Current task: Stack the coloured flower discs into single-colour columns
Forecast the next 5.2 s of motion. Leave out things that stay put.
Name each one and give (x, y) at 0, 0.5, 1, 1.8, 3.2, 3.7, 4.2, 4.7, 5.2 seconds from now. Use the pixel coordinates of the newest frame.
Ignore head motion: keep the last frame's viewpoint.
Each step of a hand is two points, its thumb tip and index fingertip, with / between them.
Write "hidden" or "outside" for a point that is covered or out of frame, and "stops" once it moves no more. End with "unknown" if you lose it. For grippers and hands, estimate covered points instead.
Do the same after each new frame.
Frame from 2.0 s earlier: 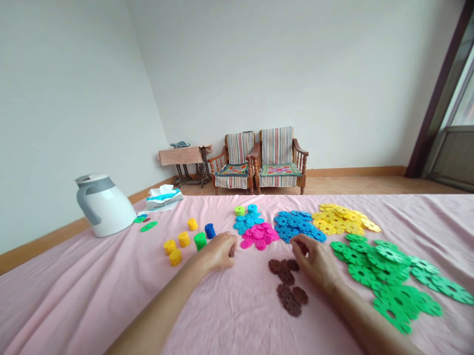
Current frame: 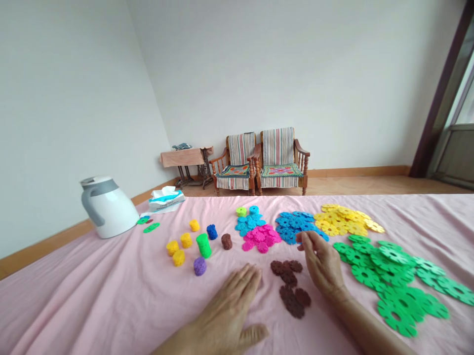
brown flower disc: (277, 267) (277, 267) (277, 267) (277, 267) (265, 266) (264, 270) (237, 236) (225, 236) (226, 236)
left hand: (271, 335)/(265, 277) (237, 266)/(247, 251) (230, 243)/(237, 247) (225, 245)/(235, 248) (271, 282)/(270, 272) (267, 279)/(267, 274) (238, 245)/(243, 240) (225, 242)/(228, 237) (227, 243)/(229, 239)
right hand: (303, 235)/(296, 241) (308, 234)/(303, 243) (304, 237)/(302, 248) (303, 237)/(302, 250) (294, 241)/(294, 250) stops

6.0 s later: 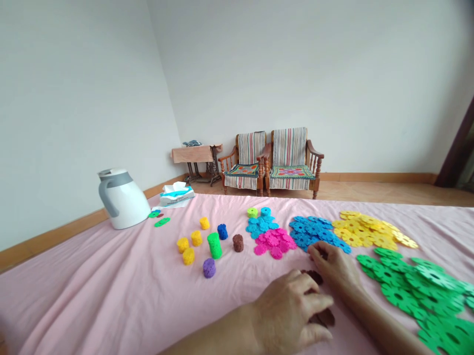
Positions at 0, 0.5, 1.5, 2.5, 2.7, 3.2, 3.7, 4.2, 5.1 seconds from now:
brown flower disc: hidden hidden (277, 282) (238, 238) (237, 238) (237, 237) hidden hidden hidden
brown flower disc: hidden (296, 308) (296, 308) (296, 308) (296, 308) (291, 305) (240, 229) (237, 235) (237, 238)
left hand: (339, 347)/(336, 318) (296, 297)/(306, 305) (279, 290)/(282, 287) (234, 241)/(239, 237) (247, 252)/(253, 246) (299, 326)/(307, 315) (239, 236)/(246, 231) (234, 239)/(239, 235) (204, 236)/(216, 226)

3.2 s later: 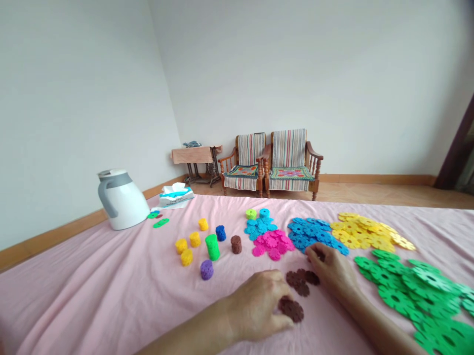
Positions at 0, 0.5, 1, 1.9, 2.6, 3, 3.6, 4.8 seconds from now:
brown flower disc: (289, 307) (238, 230) (236, 236) stops
left hand: (296, 328)/(305, 317) (238, 237)/(244, 232) (233, 240)/(238, 236) (203, 237)/(215, 227) (194, 229)/(200, 224) (190, 244)/(198, 233) (195, 248)/(200, 233) (203, 249)/(207, 240)
right hand: (309, 250)/(310, 262) (310, 250)/(311, 262) (310, 250)/(311, 262) (308, 249)/(310, 262) (301, 240)/(296, 245) (217, 255)/(218, 237) (211, 260)/(218, 234) (214, 263)/(211, 234)

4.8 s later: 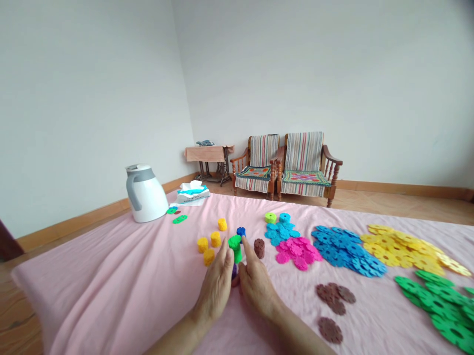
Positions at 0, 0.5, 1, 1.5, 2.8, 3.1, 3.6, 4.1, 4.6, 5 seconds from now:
brown flower disc: (330, 329) (330, 329) (330, 329) (330, 323) (263, 239) (265, 239) (265, 239) hidden hidden hidden
brown flower disc: hidden hidden hidden hidden (330, 323) (330, 323) (324, 314) (262, 237) stops
left hand: (231, 250)/(231, 240) (231, 250)/(232, 241) (249, 270)/(252, 257) (337, 346)/(340, 327) (261, 242)/(266, 236) (329, 323)/(333, 308) (324, 319)/(331, 312) (259, 240)/(261, 237) (276, 246)/(281, 240) (331, 304)/(332, 286)
right hand: (241, 265)/(237, 235) (240, 267)/(235, 239) (298, 246)/(293, 233) (360, 261)/(347, 252) (353, 264)/(342, 258) stops

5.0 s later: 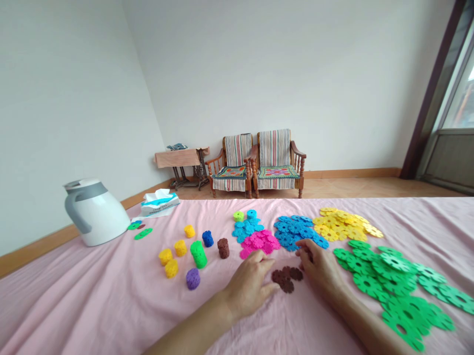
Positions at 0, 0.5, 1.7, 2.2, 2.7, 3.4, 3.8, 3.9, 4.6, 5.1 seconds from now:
brown flower disc: (278, 275) (272, 269) (223, 241) (223, 241) hidden hidden hidden hidden hidden hidden
brown flower disc: hidden hidden (277, 279) (277, 279) (253, 252) (223, 241) stops
brown flower disc: (287, 286) (287, 286) (287, 286) (287, 286) (287, 286) (287, 286) (287, 286) (287, 286) (286, 287) (278, 291)
left hand: (281, 289)/(283, 272) (273, 278)/(276, 269) (224, 243)/(226, 236) (282, 291)/(285, 279) (253, 260)/(256, 254) (223, 245)/(225, 243) (244, 249)/(247, 245) (264, 271)/(268, 268) (290, 294)/(289, 287) (280, 301)/(279, 292)

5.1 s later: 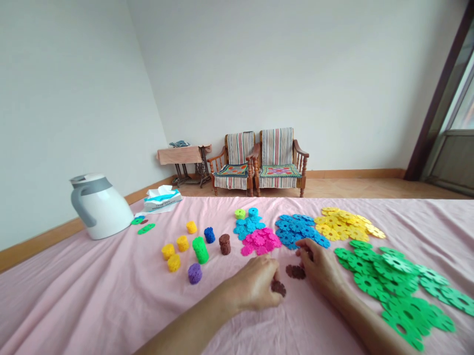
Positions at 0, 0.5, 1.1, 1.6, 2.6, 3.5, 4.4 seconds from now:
brown flower disc: (278, 288) (253, 245) (225, 234) (225, 237) (225, 237) hidden hidden
brown flower disc: (299, 272) (299, 272) (299, 272) (299, 272) (292, 271) (225, 237) (224, 238)
brown flower disc: (290, 270) (290, 270) (290, 270) (290, 270) (290, 270) (290, 270) (291, 282)
left hand: (279, 297)/(279, 289) (252, 252)/(254, 247) (222, 237)/(225, 233) (222, 239)/(225, 234) (294, 277)/(293, 271) (223, 239)/(223, 236) (293, 289)/(300, 289)

